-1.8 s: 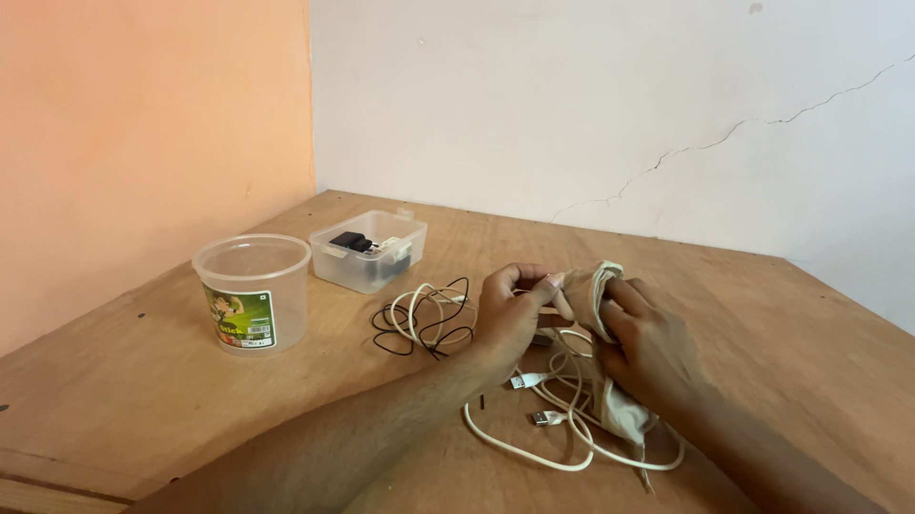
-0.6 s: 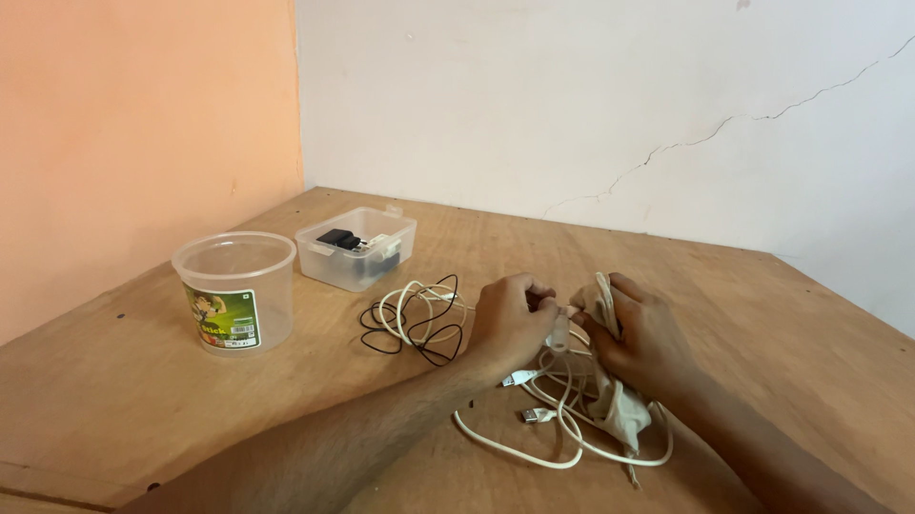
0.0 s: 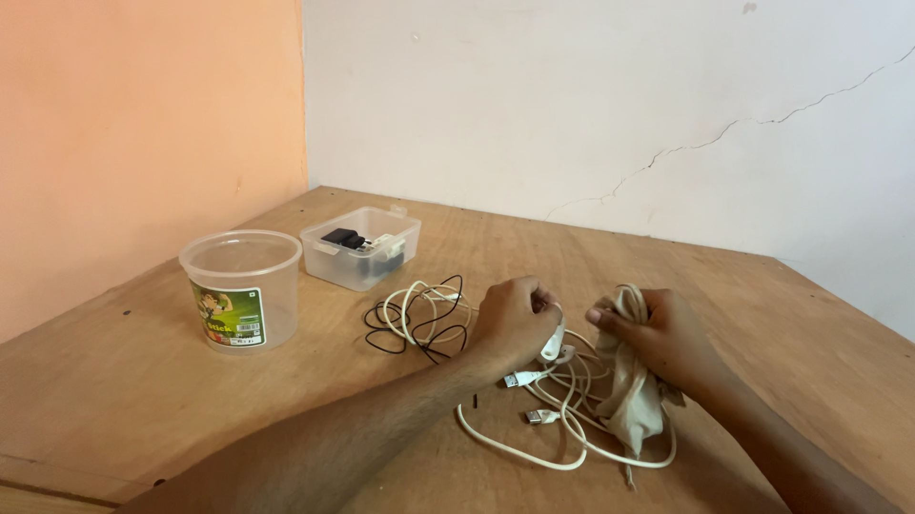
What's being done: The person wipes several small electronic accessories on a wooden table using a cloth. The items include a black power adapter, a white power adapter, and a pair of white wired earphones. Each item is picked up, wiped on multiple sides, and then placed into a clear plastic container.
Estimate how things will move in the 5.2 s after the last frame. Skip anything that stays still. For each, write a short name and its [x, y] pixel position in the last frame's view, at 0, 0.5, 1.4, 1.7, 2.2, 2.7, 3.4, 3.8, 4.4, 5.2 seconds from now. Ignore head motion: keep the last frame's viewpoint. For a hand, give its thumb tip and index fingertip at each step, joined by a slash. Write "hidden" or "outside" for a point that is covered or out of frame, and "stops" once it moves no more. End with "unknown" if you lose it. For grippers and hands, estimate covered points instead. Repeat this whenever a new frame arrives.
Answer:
beige cloth: [629, 374] [630, 350] [597, 319] [594, 319] [592, 319] [589, 321] [591, 326] [627, 350] [597, 332] [587, 339]
white earbud charging case: [553, 337] [560, 325] [561, 307] [558, 310] [559, 312] [561, 311] [565, 317] [573, 299] [563, 310] [562, 322]
left hand: [553, 310]/[549, 312] [558, 295]/[557, 299] [564, 275]/[567, 281] [559, 280]/[564, 287] [562, 278]/[563, 282] [566, 281]/[565, 282] [574, 288]/[569, 285] [567, 275]/[562, 276] [571, 282]/[565, 282] [572, 295]/[571, 298]
right hand: [599, 315]/[599, 322] [629, 287]/[618, 297] [575, 348]/[592, 318] [560, 355]/[584, 303] [563, 347]/[583, 303] [577, 344]/[589, 315] [571, 348]/[590, 299] [618, 296]/[618, 290] [576, 348]/[589, 298] [555, 372]/[585, 320]

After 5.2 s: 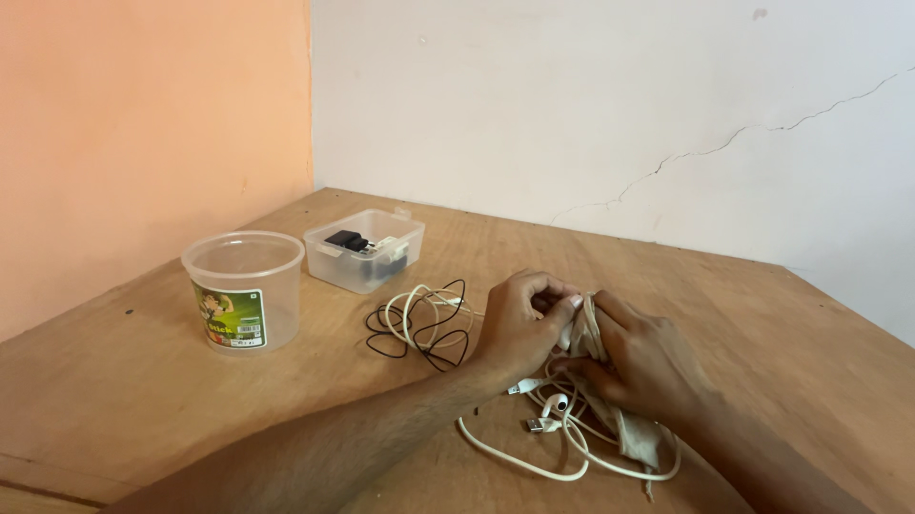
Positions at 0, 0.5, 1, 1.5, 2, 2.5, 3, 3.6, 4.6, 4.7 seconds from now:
white earbud charging case: [566, 328] [573, 335] [578, 341] [585, 325] [568, 318] [570, 321] [569, 321] [560, 319] [575, 300] [577, 298]
left hand: [576, 301]/[575, 304] [581, 306]/[579, 302] [583, 308]/[579, 301] [583, 298]/[580, 298] [568, 290]/[570, 298] [570, 294]/[571, 304] [569, 300]/[571, 310] [555, 291]/[565, 304] [566, 291]/[568, 296] [568, 290]/[568, 296]
right hand: [558, 378]/[589, 326] [567, 378]/[584, 319] [577, 376]/[590, 313] [590, 359]/[587, 303] [583, 356]/[584, 318] [582, 359]/[588, 316] [580, 361]/[587, 318] [583, 368]/[592, 339] [584, 365]/[587, 330] [584, 362]/[588, 327]

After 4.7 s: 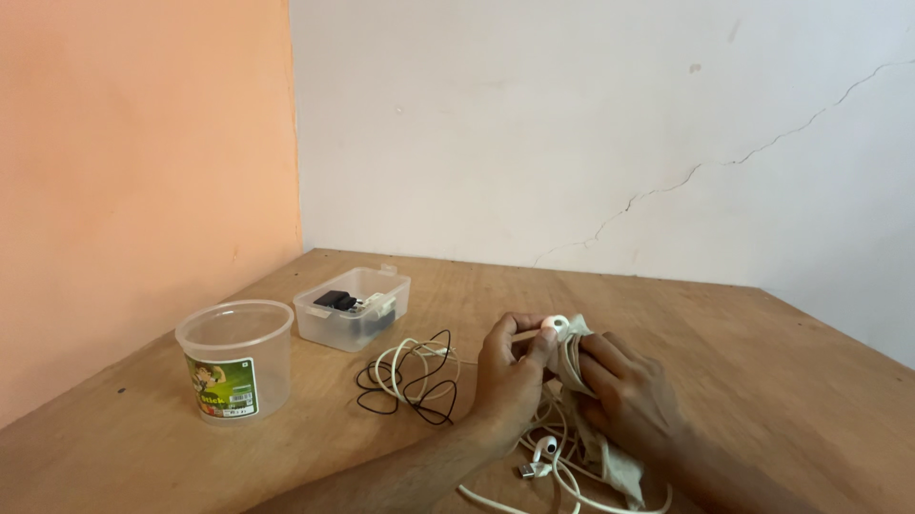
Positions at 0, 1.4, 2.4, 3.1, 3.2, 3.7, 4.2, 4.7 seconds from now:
beige cloth: [576, 383] [570, 381] [596, 411] [604, 409] [604, 407] [566, 366] [597, 407] [619, 411]
white earbud charging case: [556, 334] [549, 342] [549, 340] [563, 358] [562, 358] [533, 339] [557, 349] [573, 356]
left hand: [546, 328]/[549, 332] [547, 330]/[547, 331] [535, 328]/[541, 333] [564, 346]/[557, 337] [560, 343]/[553, 336] [533, 328]/[528, 332] [547, 333]/[550, 330] [545, 339]/[547, 329]
right hand: [572, 396]/[571, 361] [575, 399]/[571, 361] [573, 372]/[578, 354] [583, 347]/[576, 351] [586, 344]/[583, 348] [555, 381]/[560, 349] [582, 345]/[571, 347] [594, 339]/[586, 350]

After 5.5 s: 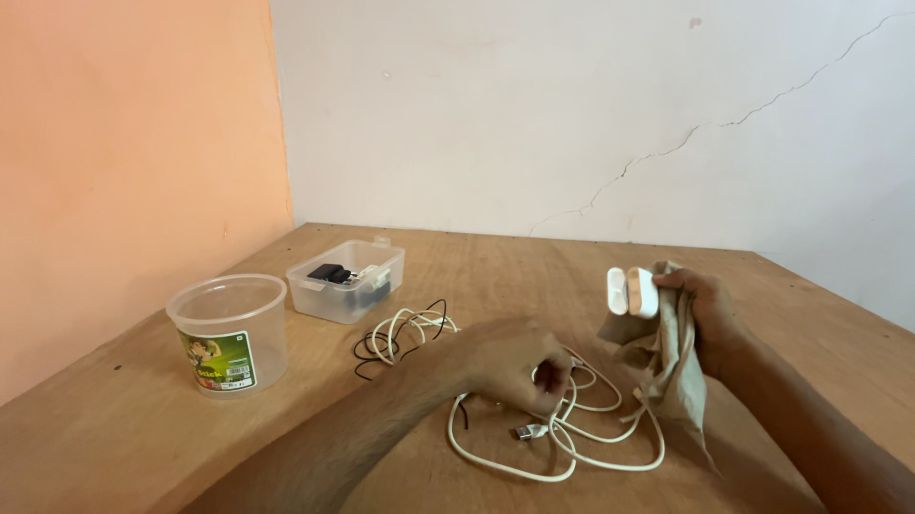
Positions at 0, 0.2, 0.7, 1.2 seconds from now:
beige cloth: [672, 360] [661, 361] [644, 368] [642, 367]
white earbud charging case: [633, 293] [617, 302] [605, 315] [606, 318]
white wireless earbud: [540, 377] [586, 327] [591, 333] [588, 342]
left hand: [555, 403]/[552, 394] [584, 340]/[578, 329] [598, 329]/[589, 317] [602, 332]/[590, 323]
right hand: [661, 279]/[641, 302] [647, 284]/[619, 301] [628, 296]/[598, 304] [626, 298]/[603, 301]

